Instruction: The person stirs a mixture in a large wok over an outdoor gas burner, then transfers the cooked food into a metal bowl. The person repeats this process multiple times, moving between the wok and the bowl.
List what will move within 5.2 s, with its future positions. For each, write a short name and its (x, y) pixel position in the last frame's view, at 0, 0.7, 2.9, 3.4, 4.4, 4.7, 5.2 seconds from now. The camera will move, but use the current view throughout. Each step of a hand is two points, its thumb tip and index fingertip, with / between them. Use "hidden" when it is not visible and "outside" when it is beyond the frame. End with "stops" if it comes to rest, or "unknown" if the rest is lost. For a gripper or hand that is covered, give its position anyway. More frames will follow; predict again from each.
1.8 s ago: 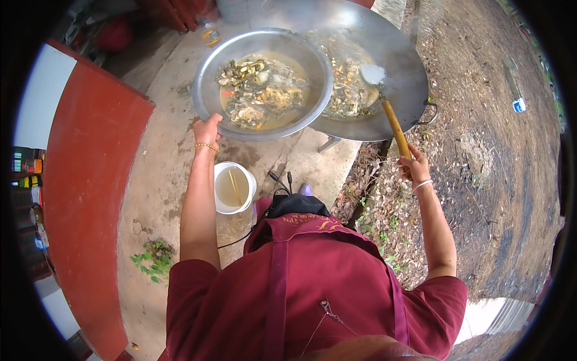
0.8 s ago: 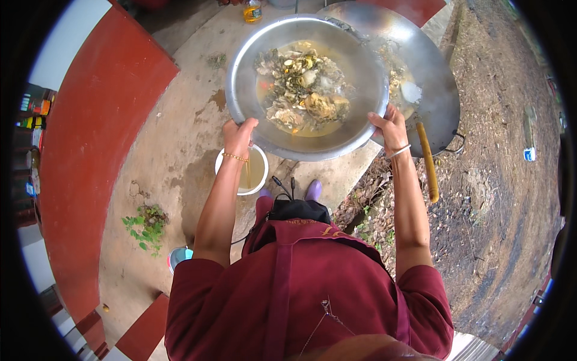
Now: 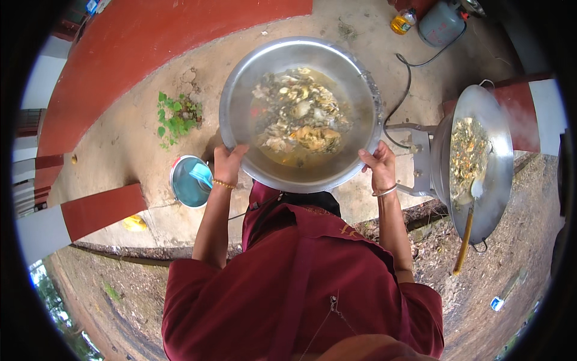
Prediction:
large steel serving bowl: (300, 115) (259, 48) (78, 202) (80, 138) (77, 148) (71, 128) (86, 170)
left hand: (245, 144)/(247, 142) (218, 73)/(222, 70) (109, 201)/(112, 200) (102, 130)/(107, 128) (89, 107)/(96, 105) (95, 123)/(108, 122) (146, 210)/(155, 199)
right hand: (362, 149)/(366, 145) (317, 92)/(322, 92) (110, 221)/(110, 220) (112, 136)/(114, 132) (115, 173)/(118, 175) (113, 159)/(143, 148) (193, 279)/(203, 282)

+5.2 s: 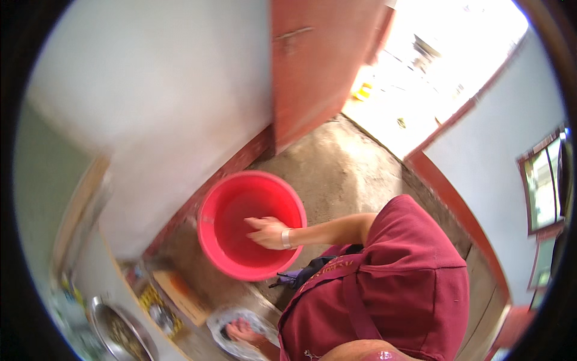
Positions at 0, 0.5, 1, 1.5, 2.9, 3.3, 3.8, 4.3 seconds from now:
shiny steel serving bowl: hidden (385, 0) (385, 0) (385, 0) (455, 41) (484, 62) (493, 61) (505, 50)
left hand: (229, 326)/(228, 322) (343, 137)/(338, 141) (383, 56)/(379, 66) (402, 12)/(401, 23) (446, 42)/(443, 42) (475, 61)/(474, 61) (485, 61)/(483, 62) (499, 47)/(499, 42)
right hand: (258, 238)/(252, 227) (432, 161)/(437, 151) (454, 122)/(457, 119) (457, 87)/(460, 87) (487, 99)/(488, 101) (499, 109)/(499, 112) (489, 134)/(488, 137) (512, 119)/(511, 122)

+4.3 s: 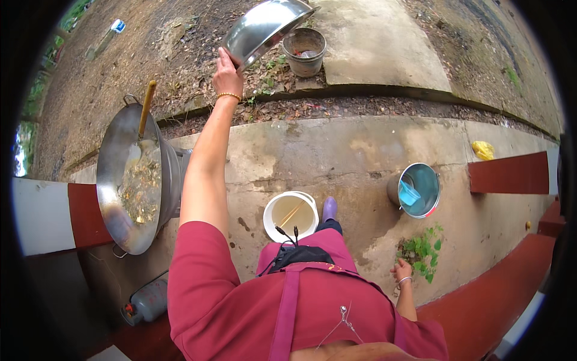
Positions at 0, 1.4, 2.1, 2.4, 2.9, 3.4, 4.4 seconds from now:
shiny steel serving bowl: (267, 32) (214, 310) (232, 269) (191, 259) (145, 232) (140, 233) (113, 176)
metal spatula with long wooden handle: (144, 117) (149, 124) (135, 118) (153, 136) (156, 142) (163, 129) (123, 125)
left hand: (238, 65)/(218, 49) (275, 316)/(271, 315) (290, 262)/(287, 262) (245, 255)/(245, 255) (192, 244)/(194, 246) (179, 258)/(181, 260) (133, 186)/(135, 186)
right hand: (394, 266)/(397, 259) (159, 98)/(148, 104) (103, 77)/(104, 91) (154, 102)/(153, 108) (163, 116)/(162, 114) (172, 105)/(173, 104) (137, 71)/(137, 76)

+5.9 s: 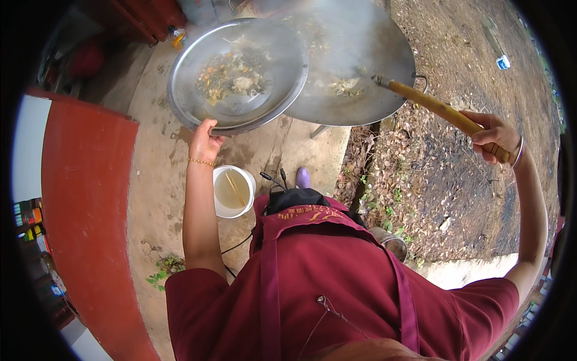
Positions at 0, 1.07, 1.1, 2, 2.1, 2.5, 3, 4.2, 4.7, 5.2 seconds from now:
metal spatula with long wooden handle: (417, 97) (346, 95) (347, 97) (365, 92) (344, 102) (337, 100) (423, 78) hidden (389, 78) (340, 95)
left hand: (214, 118)/(212, 119) (208, 119)/(206, 117) (207, 119)/(206, 117) (215, 108)/(215, 106) (215, 108)/(217, 105) (216, 108)/(217, 106) (214, 110)/(213, 107) (210, 115)/(209, 109) (214, 110)/(213, 108) (218, 105)/(218, 105)
right hand: (477, 139)/(463, 115) (372, 136)/(368, 115) (373, 138)/(369, 118) (440, 208)/(434, 156) (428, 210)/(421, 158) (437, 188)/(426, 150) (465, 145)/(462, 115) unknown

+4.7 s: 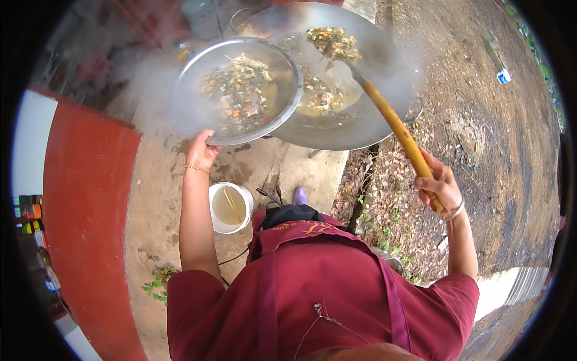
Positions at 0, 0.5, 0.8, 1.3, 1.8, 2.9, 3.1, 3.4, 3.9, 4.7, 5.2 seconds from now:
metal spatula with long wooden handle: (380, 102) (326, 121) (311, 131) (344, 97) (396, 90) (351, 96) (359, 95) (375, 78) (322, 115) (377, 82) (393, 124)
right hand: (420, 183)/(418, 150) (404, 220)/(399, 171) (395, 214)/(388, 174) (433, 194)/(424, 160) (434, 136)/(431, 113) (381, 142)/(378, 121) (395, 148)/(392, 124) (426, 159)/(423, 126) (412, 212)/(405, 164) (445, 193)/(447, 152) (451, 140)/(437, 128)

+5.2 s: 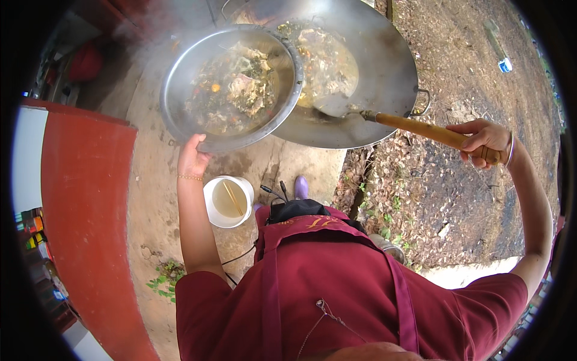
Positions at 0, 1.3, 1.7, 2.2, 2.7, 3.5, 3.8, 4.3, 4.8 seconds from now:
metal spatula with long wooden handle: (404, 125) (359, 108) (390, 99) (347, 92) (330, 87) (392, 138) (351, 118) (331, 97) (377, 99)
right hand: (465, 148)/(449, 131) (388, 160)/(386, 134) (427, 178)/(427, 144) (433, 225)/(433, 168) (429, 186)/(414, 162) (457, 173)/(438, 149) (386, 151)/(379, 133) (358, 143)/(355, 118) (412, 169)/(410, 135)

